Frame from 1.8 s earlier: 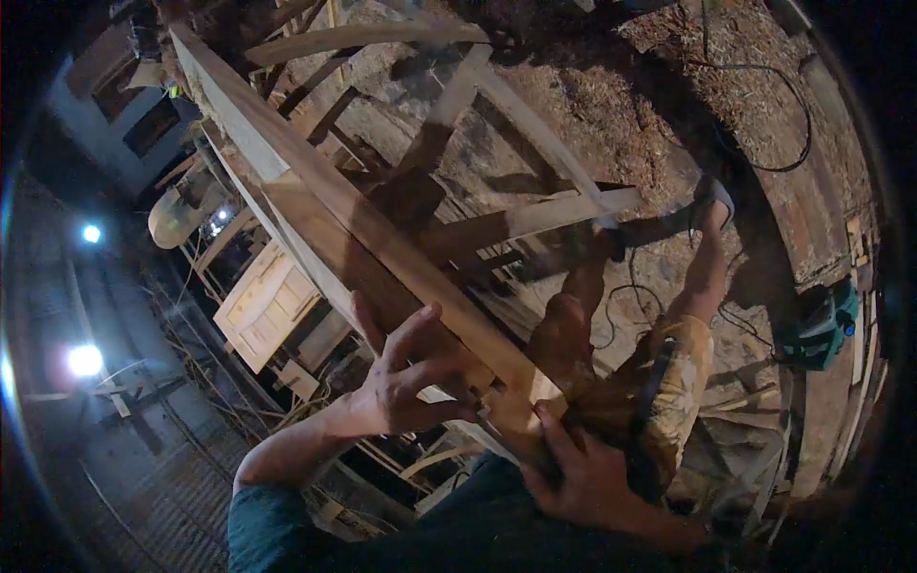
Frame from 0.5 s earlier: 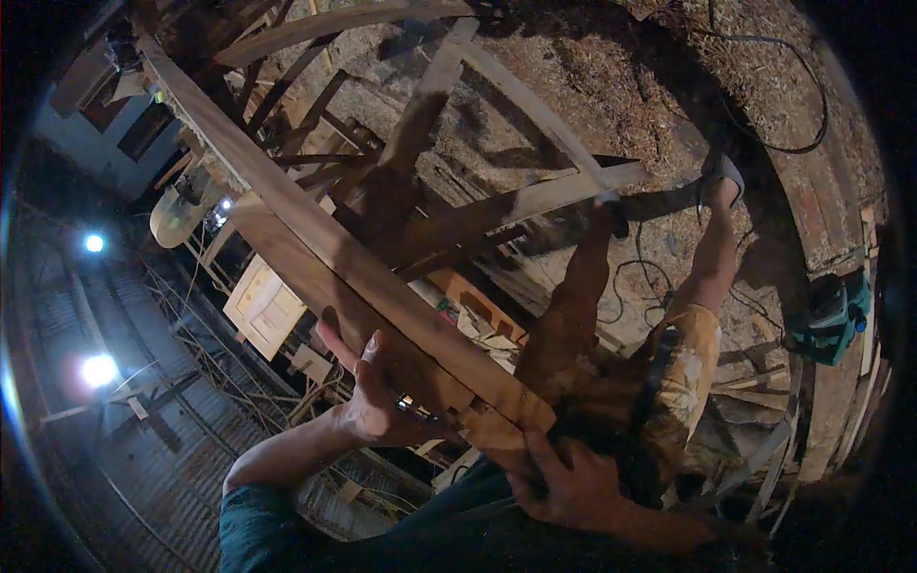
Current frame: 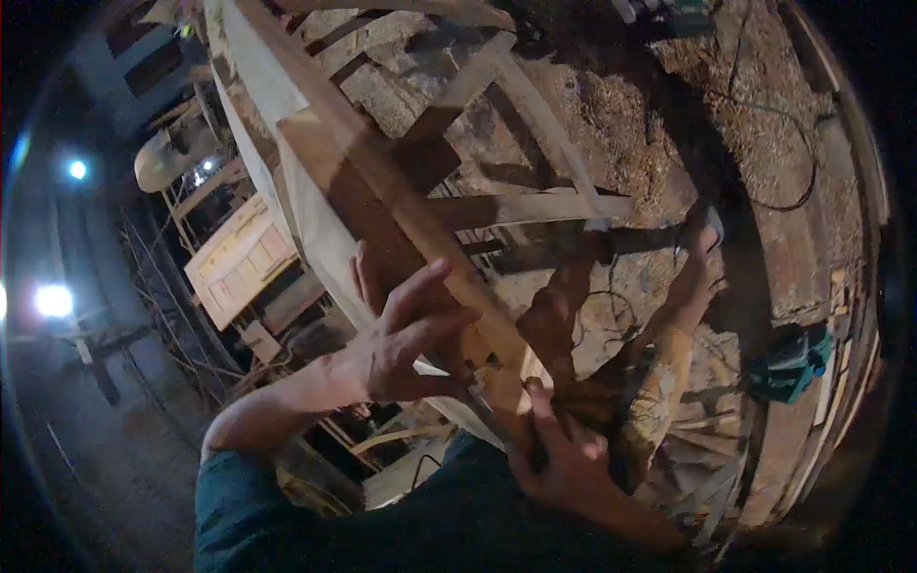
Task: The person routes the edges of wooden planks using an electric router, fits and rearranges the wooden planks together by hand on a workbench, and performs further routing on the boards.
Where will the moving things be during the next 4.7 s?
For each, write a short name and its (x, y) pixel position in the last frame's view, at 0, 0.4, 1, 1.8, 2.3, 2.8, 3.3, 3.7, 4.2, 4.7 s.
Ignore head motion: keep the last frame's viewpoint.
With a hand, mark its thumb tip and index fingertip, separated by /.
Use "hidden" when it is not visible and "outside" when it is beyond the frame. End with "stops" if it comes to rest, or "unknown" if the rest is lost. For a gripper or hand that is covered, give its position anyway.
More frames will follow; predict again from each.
narrow wooden plank with a dark knot: (480, 408) (428, 424) (456, 417) (465, 410) (461, 412) (463, 412) (462, 411) (458, 416) stops
left hand: (451, 388)/(464, 318) (461, 378)/(468, 316) (473, 372)/(438, 319) (459, 374)/(428, 288) (468, 372)/(432, 303) (465, 372)/(442, 305) (461, 364)/(439, 293) (458, 369)/(438, 310) (459, 363)/(438, 304) (456, 364)/(442, 322)
right hand: (517, 444)/(536, 385) (515, 449)/(539, 386) (524, 452)/(547, 406) (510, 459)/(532, 409) (504, 457)/(524, 413) (510, 460)/(535, 414) stops

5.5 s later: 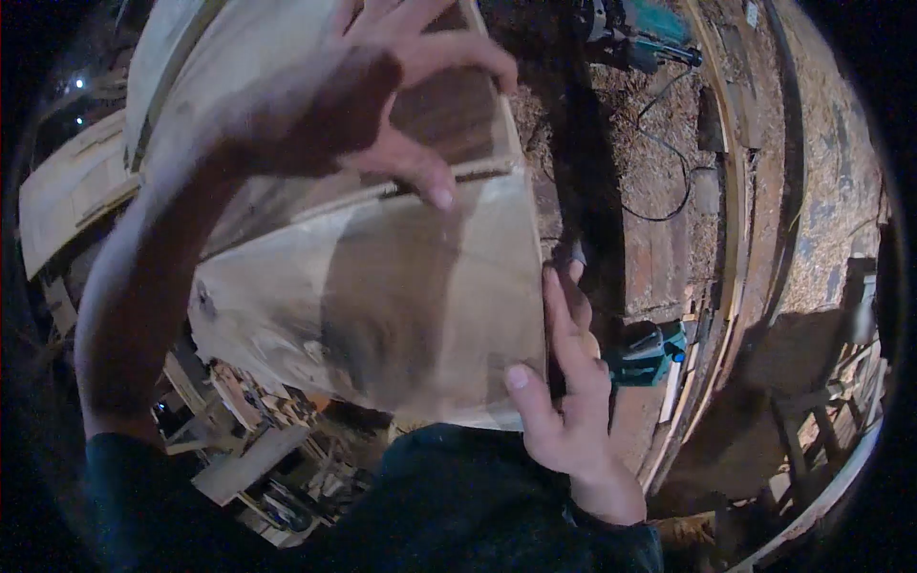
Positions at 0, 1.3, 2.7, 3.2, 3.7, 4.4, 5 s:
narrow wooden plank with a dark knot: (380, 301) (491, 269) (445, 238) hidden hidden hidden hidden
left hand: (455, 145)/(489, 63) (397, 191)/(428, 113) (297, 231)/(324, 192) (310, 233)/(365, 167) (359, 210)/(397, 190) (354, 221)/(412, 186) (365, 226)/(437, 168)
right hand: (513, 368)/(554, 276) (508, 391)/(523, 296) (506, 197)/(534, 114) (509, 200)/(529, 115) (518, 197)/(527, 123) (515, 202)/(532, 130) (517, 202)/(528, 132)

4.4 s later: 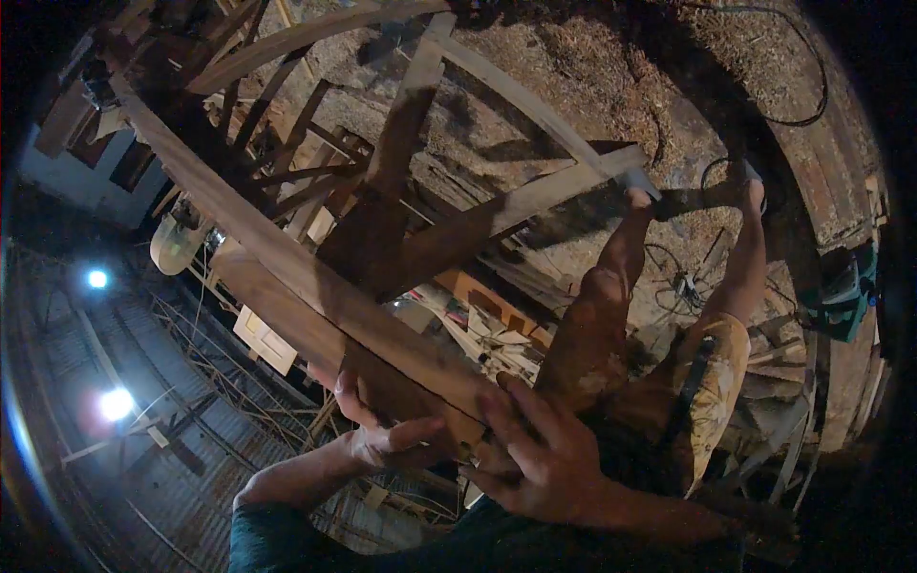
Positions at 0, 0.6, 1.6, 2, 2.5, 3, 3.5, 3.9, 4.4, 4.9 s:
narrow wooden plank with a dark knot: hidden hidden (537, 344) (519, 328) (545, 308) (570, 288) (594, 267) (633, 270) (621, 280) (479, 340)
short yellow pencil: hidden hidden (297, 281) (297, 281) (297, 281) (297, 281) (297, 281) (300, 281) (263, 275) (382, 355)
left hand: (442, 441)/(446, 442) (442, 454)/(446, 442) (435, 460)/(376, 433) (440, 383)/(440, 389) unknown
right hand: (476, 472)/(487, 396) (478, 471)/(485, 399) (557, 480)/(592, 445) (580, 464)/(618, 432) unknown

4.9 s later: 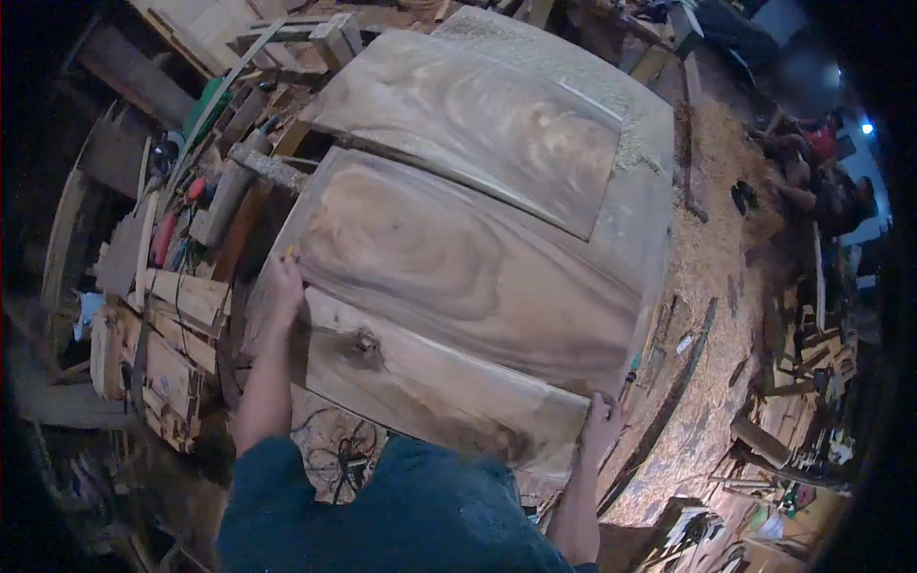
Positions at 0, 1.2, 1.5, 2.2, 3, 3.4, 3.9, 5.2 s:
wide wooden board with swirling grain: (480, 126) (494, 135) (488, 199) (482, 302) (516, 361) (508, 370) (505, 366) (502, 356)
narrow wooden plank with a dark knot: (437, 394) (577, 436) stops
short yellow pencil: (288, 252) (257, 252) (251, 251) (305, 415) (317, 445) (324, 461) (323, 354) (345, 404)
left hand: (293, 255)/(288, 255) (274, 131)/(273, 134) (250, 248)/(243, 248) (303, 419)/(306, 424) (391, 482)/(402, 477) (336, 473)/(342, 470) (329, 370)/(324, 365) (358, 416)/(348, 413)
right hand: (599, 400)/(609, 399) (623, 226)/(628, 231) (624, 298)/(643, 297) (642, 334)/(658, 328) (579, 521)/(582, 513) (538, 514)/(539, 502) (466, 488)/(468, 474) (588, 404)/(603, 374)

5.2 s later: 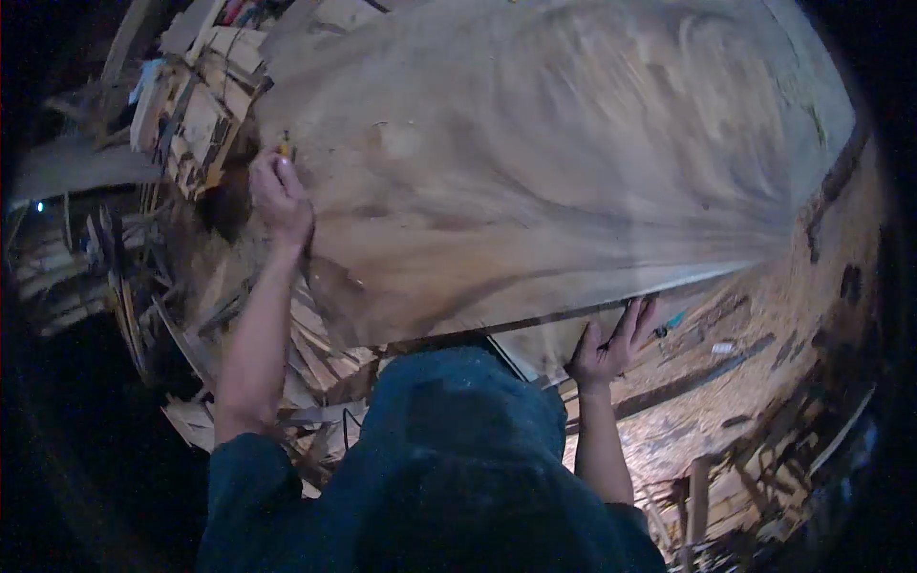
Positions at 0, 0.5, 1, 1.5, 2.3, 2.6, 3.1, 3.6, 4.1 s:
wide wooden board with swirling grain: (516, 165) (531, 139) (528, 138) (539, 146) (483, 180) (458, 178) (440, 31) (463, 204) (489, 183)
short yellow pencil: (285, 146) (308, 305) (302, 289) (274, 243) (237, 209) hidden hidden hidden hidden
left hand: (289, 165)/(283, 158) (309, 315)/(309, 308) (302, 301)/(309, 300) (275, 252)/(280, 254) (239, 220)/(243, 214) (200, 217)/(217, 213) (51, 185)/(66, 160) (195, 234)/(206, 220) (243, 237)/(259, 219)
right hand: (598, 319)/(642, 295) (693, 290)/(728, 274) (774, 226)/(795, 228) (751, 307)/(777, 311) (693, 381)/(704, 374) (733, 419)/(738, 391) unknown

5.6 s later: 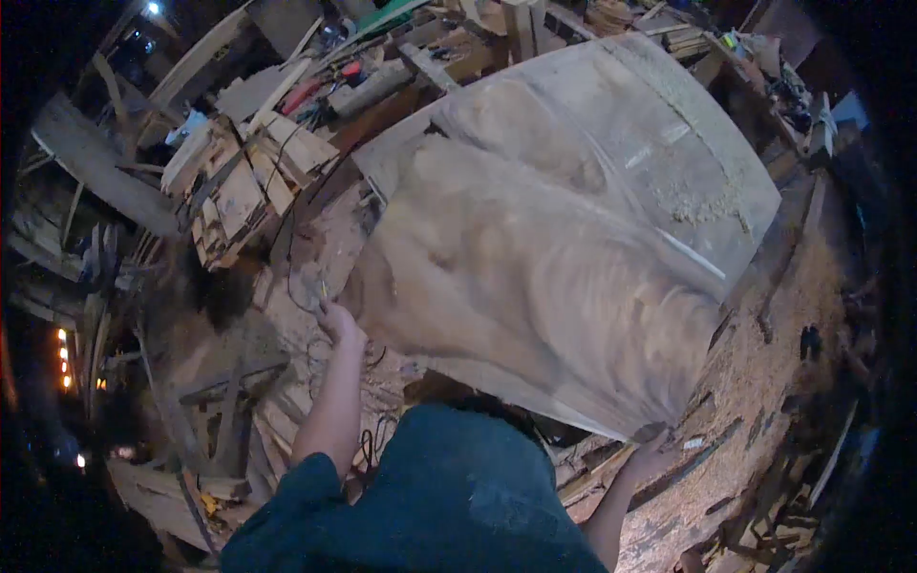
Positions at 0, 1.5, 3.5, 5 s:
wide wooden board with swirling grain: (527, 284) (600, 262) (649, 311) (645, 315)
teal electric router: (639, 415) (639, 415) (701, 427) (761, 365)
left hand: (320, 299)/(323, 296) (498, 149)/(494, 126) (646, 268)/(647, 256) (711, 343)/(716, 319)
right hand: (666, 429)/(682, 430) (619, 338)/(655, 337) (672, 457)/(672, 450) (752, 411)/(750, 410)

